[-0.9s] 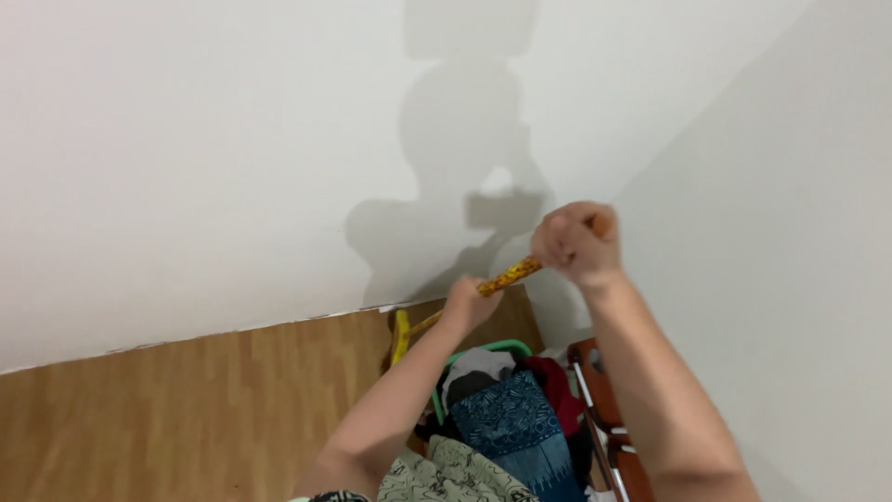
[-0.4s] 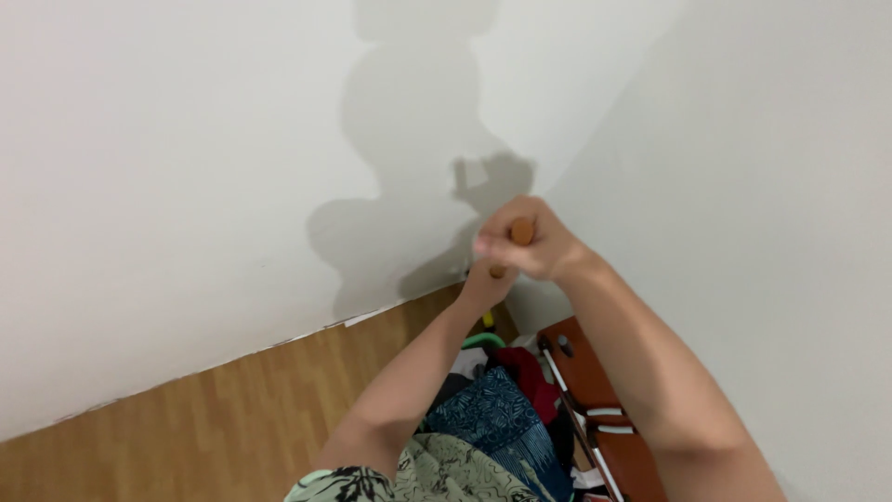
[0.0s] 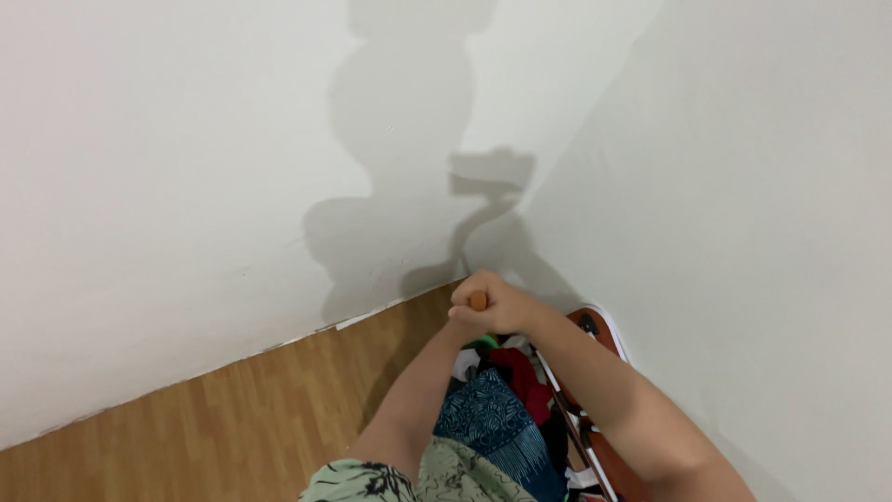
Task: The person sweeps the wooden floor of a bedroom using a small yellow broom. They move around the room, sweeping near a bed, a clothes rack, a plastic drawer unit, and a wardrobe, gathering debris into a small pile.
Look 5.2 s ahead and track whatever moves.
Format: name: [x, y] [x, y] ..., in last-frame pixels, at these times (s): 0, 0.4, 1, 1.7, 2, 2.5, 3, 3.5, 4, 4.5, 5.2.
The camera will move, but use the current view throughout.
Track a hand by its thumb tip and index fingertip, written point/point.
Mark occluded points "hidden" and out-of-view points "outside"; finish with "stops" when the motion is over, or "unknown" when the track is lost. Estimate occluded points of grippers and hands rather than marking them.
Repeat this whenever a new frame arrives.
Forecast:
small yellow broom with patterned handle: [477, 310] [476, 289] [480, 287] [441, 307] [382, 329] [340, 321] [279, 365] [237, 413] [181, 451] outside outside
left hand: [508, 260]/[503, 283] [490, 288]/[485, 305] [492, 285]/[482, 291] [469, 284]/[467, 285] [412, 310]/[403, 321] [378, 307]/[371, 312] [324, 343]/[310, 362] [306, 370]/[291, 387] [259, 400]/[245, 422] [261, 456]/[250, 473] outside
right hand: [446, 307]/[481, 322] [481, 276]/[496, 289] [449, 270]/[481, 288] [397, 291]/[419, 305] [356, 306]/[386, 326] [278, 290]/[309, 317] [239, 341]/[263, 368] [86, 368]/[131, 384] [84, 467]/[123, 499] outside outside

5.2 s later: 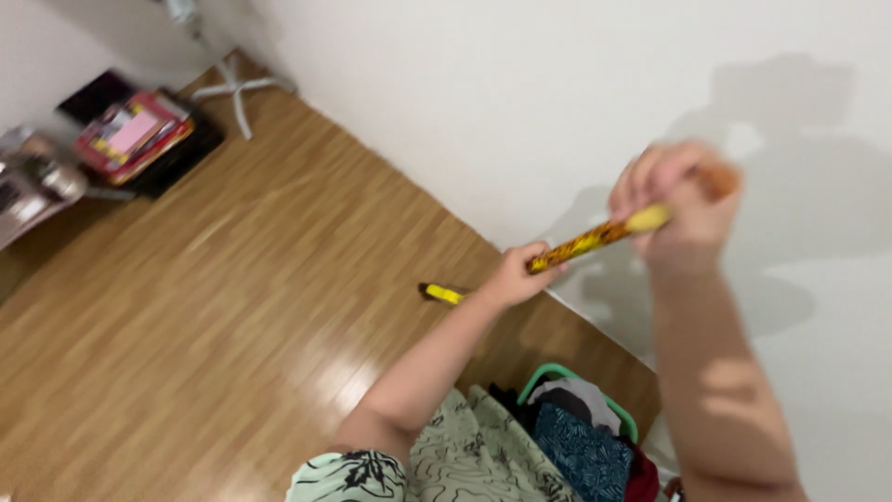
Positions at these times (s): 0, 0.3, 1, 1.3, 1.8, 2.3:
small yellow broom with patterned handle: [535, 265] [446, 332] [399, 383] [359, 399] outside outside
left hand: [561, 270]/[549, 269] [471, 325]/[464, 326] [436, 362]/[430, 352] [411, 364]/[407, 358] outside outside
right hand: [660, 169]/[653, 198] [522, 196]/[515, 228] [375, 386]/[407, 411] [348, 386]/[380, 397] outside outside

